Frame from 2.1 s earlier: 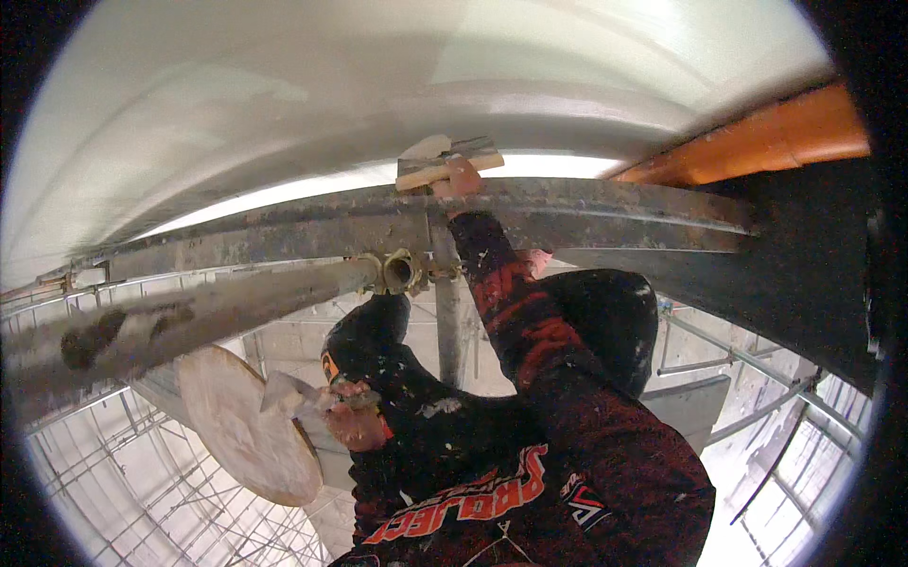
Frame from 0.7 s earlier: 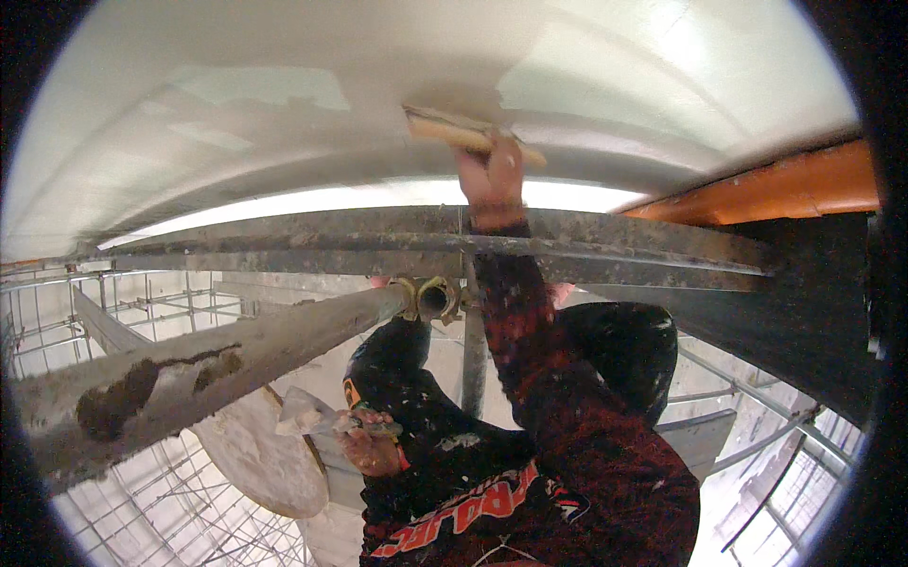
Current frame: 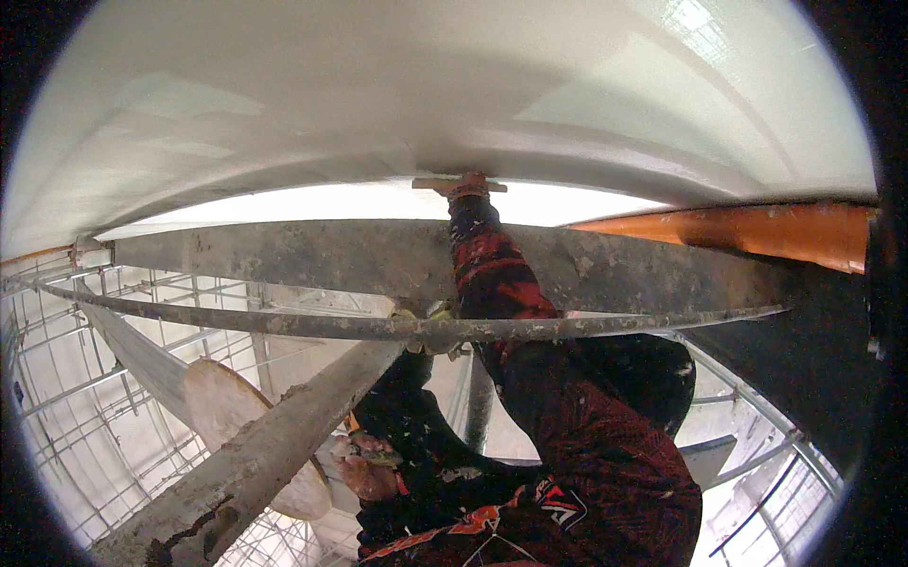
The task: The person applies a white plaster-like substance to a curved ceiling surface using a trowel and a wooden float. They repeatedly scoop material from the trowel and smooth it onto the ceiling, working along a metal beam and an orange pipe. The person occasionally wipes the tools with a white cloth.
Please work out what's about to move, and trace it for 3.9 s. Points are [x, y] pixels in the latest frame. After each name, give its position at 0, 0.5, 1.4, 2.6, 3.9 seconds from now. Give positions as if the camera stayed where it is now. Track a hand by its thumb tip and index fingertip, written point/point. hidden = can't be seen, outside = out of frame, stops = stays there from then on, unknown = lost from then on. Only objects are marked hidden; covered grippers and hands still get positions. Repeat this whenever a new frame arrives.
wide metal scraper with wooden grip: [458, 181] [469, 158] [442, 182] [557, 294] [540, 547]
putty knife with plaster: [345, 448] [314, 425] [328, 443] [360, 422] [428, 566]
left hand: [343, 451]/[344, 438] [351, 436]/[357, 423] [350, 451]/[348, 437] [372, 452]/[378, 430] outside/[407, 566]
right hand: [419, 181]/[450, 164] [450, 164]/[472, 155] [409, 186]/[435, 166] [548, 326]/[572, 309] [601, 558]/[580, 515]

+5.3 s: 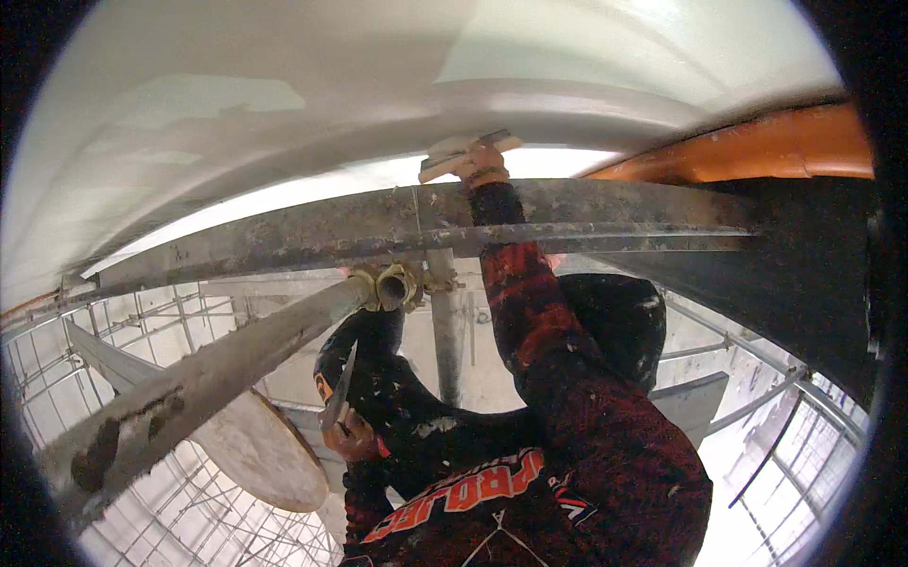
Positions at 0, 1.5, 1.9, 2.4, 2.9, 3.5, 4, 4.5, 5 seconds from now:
wide metal scraper with wooden grip: [467, 153] [466, 145] [481, 86] [469, 155] [452, 153] [489, 120] [427, 162] [435, 148] [492, 189]
putty knife with plaster: [342, 386] [344, 382] [342, 370] [348, 379] [345, 386] [344, 371] [344, 392] [349, 379] [346, 364]
left hand: [348, 409]/[340, 403] [350, 408]/[342, 404] [348, 400]/[338, 398] [351, 409]/[341, 406] [349, 415]/[341, 411] [349, 401]/[344, 397] [347, 415]/[340, 414] [353, 403]/[347, 396] [347, 396]/[338, 382]
right hand: [445, 165]/[463, 141] [445, 147]/[459, 134] [465, 98]/[493, 83] [442, 156]/[460, 140] [423, 143]/[438, 131] [478, 141]/[498, 130] [385, 163]/[416, 133] [415, 149]/[432, 133] [485, 207]/[501, 189]

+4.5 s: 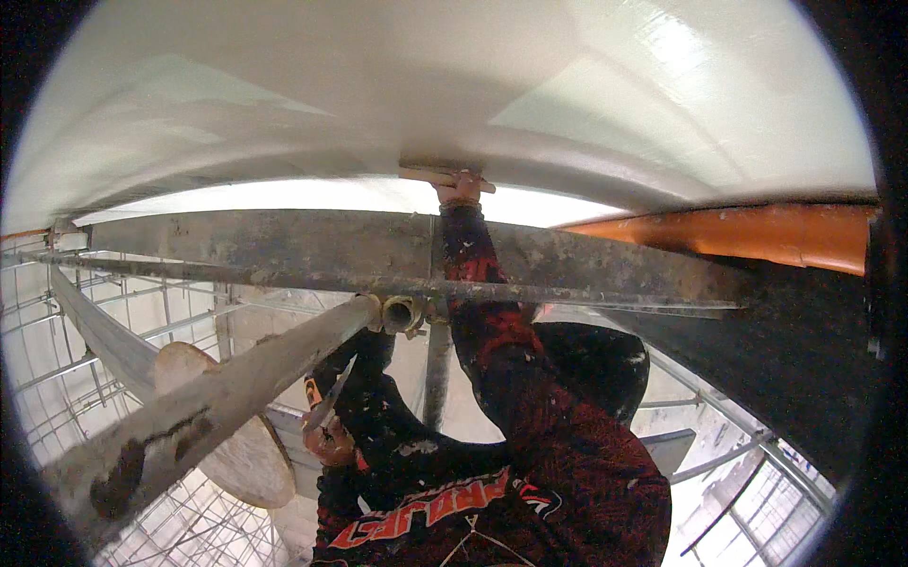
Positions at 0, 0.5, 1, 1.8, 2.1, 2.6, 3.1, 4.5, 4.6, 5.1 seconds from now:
wide metal scraper with wooden grip: [445, 176] [499, 234] [551, 503] [524, 357] [446, 243] [375, 182] [379, 174] [415, 186] [416, 184] [484, 138]
putty knife with plaster: [332, 393] [332, 379] [446, 449] [371, 415] [316, 433] [300, 441] [304, 434] [304, 429] [308, 427] [314, 403]
left hand: [335, 416]/[328, 408] [330, 410]/[322, 395] [403, 477]/[400, 472] [371, 447]/[368, 441] [337, 449]/[351, 447] [339, 458]/[331, 453] [344, 448]/[335, 446] [310, 448]/[335, 449] [308, 448]/[332, 446] [348, 425]/[341, 421]
right hand: [426, 174]/[445, 160] [490, 249]/[508, 235] [552, 519]/[556, 509] [525, 377]/[541, 349] [442, 272]/[455, 249] [360, 184]/[380, 177] [357, 181]/[379, 173] [395, 190]/[418, 180] [398, 189]/[421, 180] [484, 156]/[491, 147]

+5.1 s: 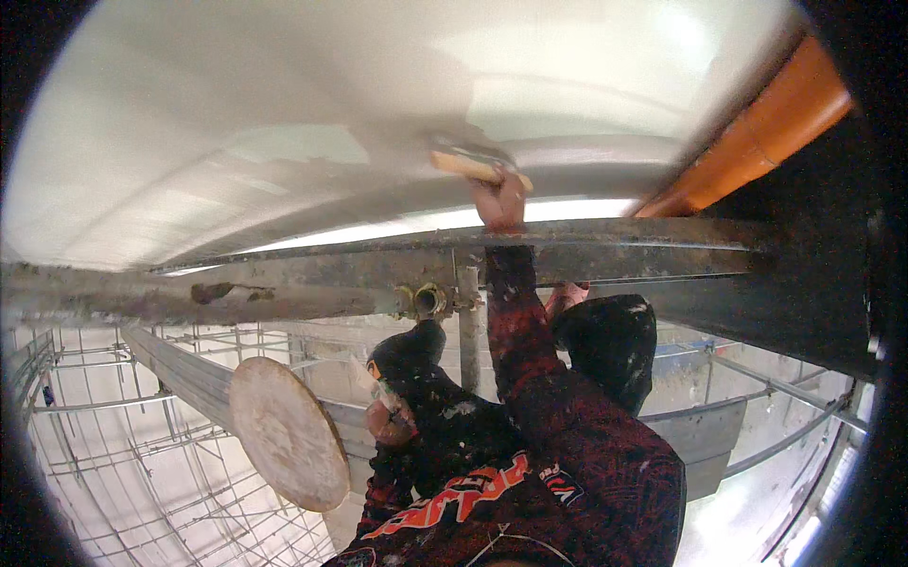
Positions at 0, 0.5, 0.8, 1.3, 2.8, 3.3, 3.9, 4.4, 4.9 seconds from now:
wide metal scraper with wooden grip: [478, 163] [472, 216] [472, 218] [478, 198] [562, 342] [521, 405] [507, 303] [549, 217] [526, 204]
putty knife with plaster: [370, 383] [385, 403] [380, 404] [385, 395] [415, 400] [455, 415] [414, 367] [408, 376] [407, 382]
left hand: [397, 399]/[393, 401] [383, 404]/[392, 408] [370, 410]/[390, 413] [406, 403]/[390, 398] [395, 442]/[397, 429] [429, 419]/[414, 402] [402, 383]/[397, 374] [390, 392]/[388, 383] [390, 398]/[388, 390]
right hand: [480, 175]/[487, 169] [458, 232]/[473, 221] [449, 213]/[471, 197] [464, 206]/[486, 195] [560, 379]/[563, 345] [568, 389]/[546, 361] [533, 313]/[531, 292] [549, 228]/[560, 217] [496, 210]/[522, 192]

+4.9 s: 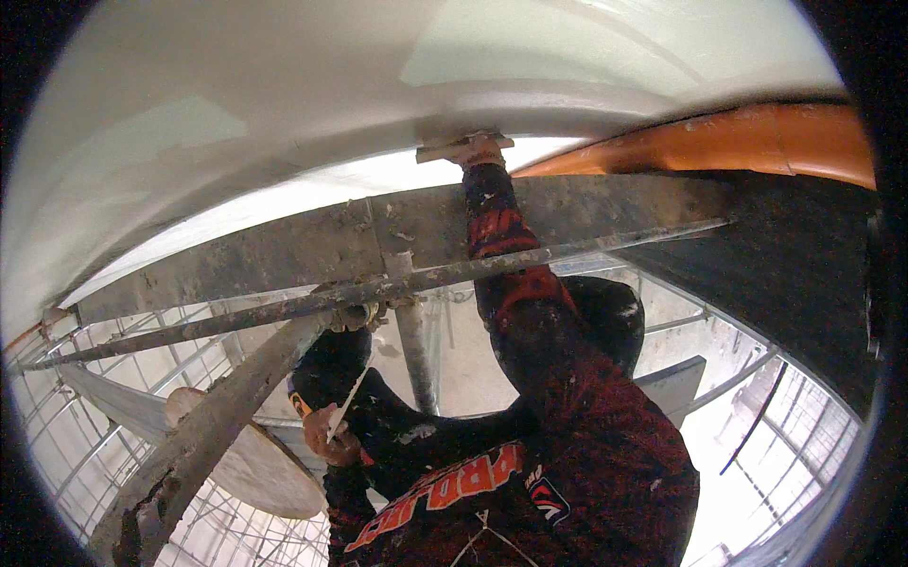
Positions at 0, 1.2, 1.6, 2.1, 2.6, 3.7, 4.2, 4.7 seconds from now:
wide metal scraper with wooden grip: [464, 146] [450, 159] [435, 147] [491, 91] [506, 174] [519, 457] [452, 566] outside
putty knife with plaster: [350, 395] [349, 392] [346, 394] [354, 367] [356, 363] [407, 526] [355, 524] [386, 521]
left hand: [338, 422]/[331, 410] [337, 421]/[332, 409] [338, 418]/[330, 406] [348, 396]/[338, 387] [349, 402]/[339, 387] [389, 547]/[393, 536] [343, 540]/[363, 527] [345, 546]/[339, 529]
right hand: [426, 157]/[457, 128] [432, 164]/[450, 152] [418, 147]/[438, 132] [497, 90]/[509, 87] [505, 204]/[515, 193] [534, 463]/[522, 462] outside/[472, 544] outside/[486, 565]

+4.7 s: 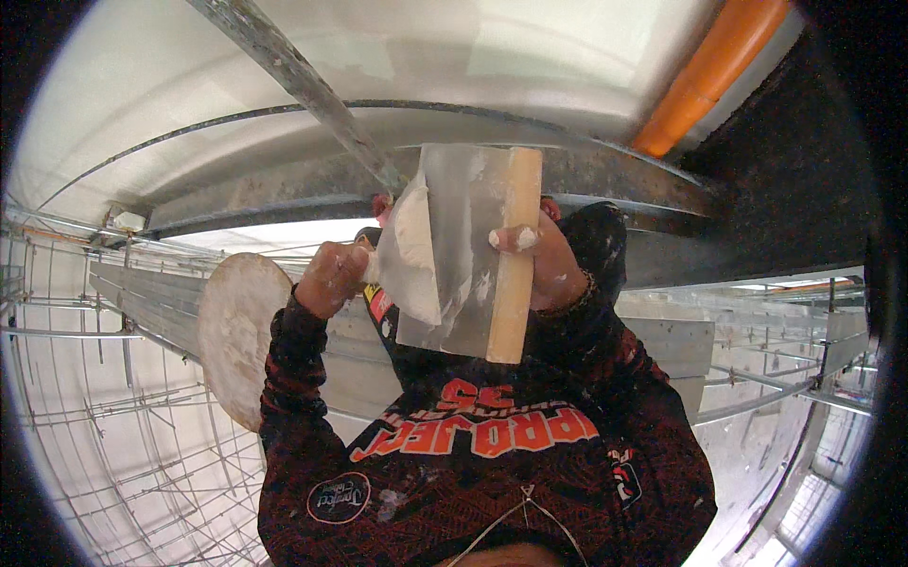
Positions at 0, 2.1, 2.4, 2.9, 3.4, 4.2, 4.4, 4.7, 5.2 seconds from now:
wide metal scraper with wooden grip: [472, 252] [526, 249] [554, 232] [480, 250] [504, 216] [532, 153] [540, 151] [522, 148] [545, 109]
putty knife with plaster: [409, 249] [485, 244] [438, 183] [448, 219] [381, 240] [378, 234] [383, 231] [380, 234] [388, 228]
left hand: [362, 260]/[362, 260] [434, 250]/[428, 267] [416, 230]/[411, 229] [423, 234]/[415, 220] [386, 246]/[377, 239] [373, 247]/[359, 248] [378, 244]/[364, 245] [373, 248]/[359, 249] [382, 241]/[371, 237]
right hand: [493, 236]/[486, 206] [527, 217]/[502, 215] [564, 220]/[545, 214] [513, 238]/[497, 234] [510, 230]/[511, 218] [524, 157]/[533, 155] [525, 150]/[536, 147] [514, 147]/[525, 143] [542, 104]/[552, 106]

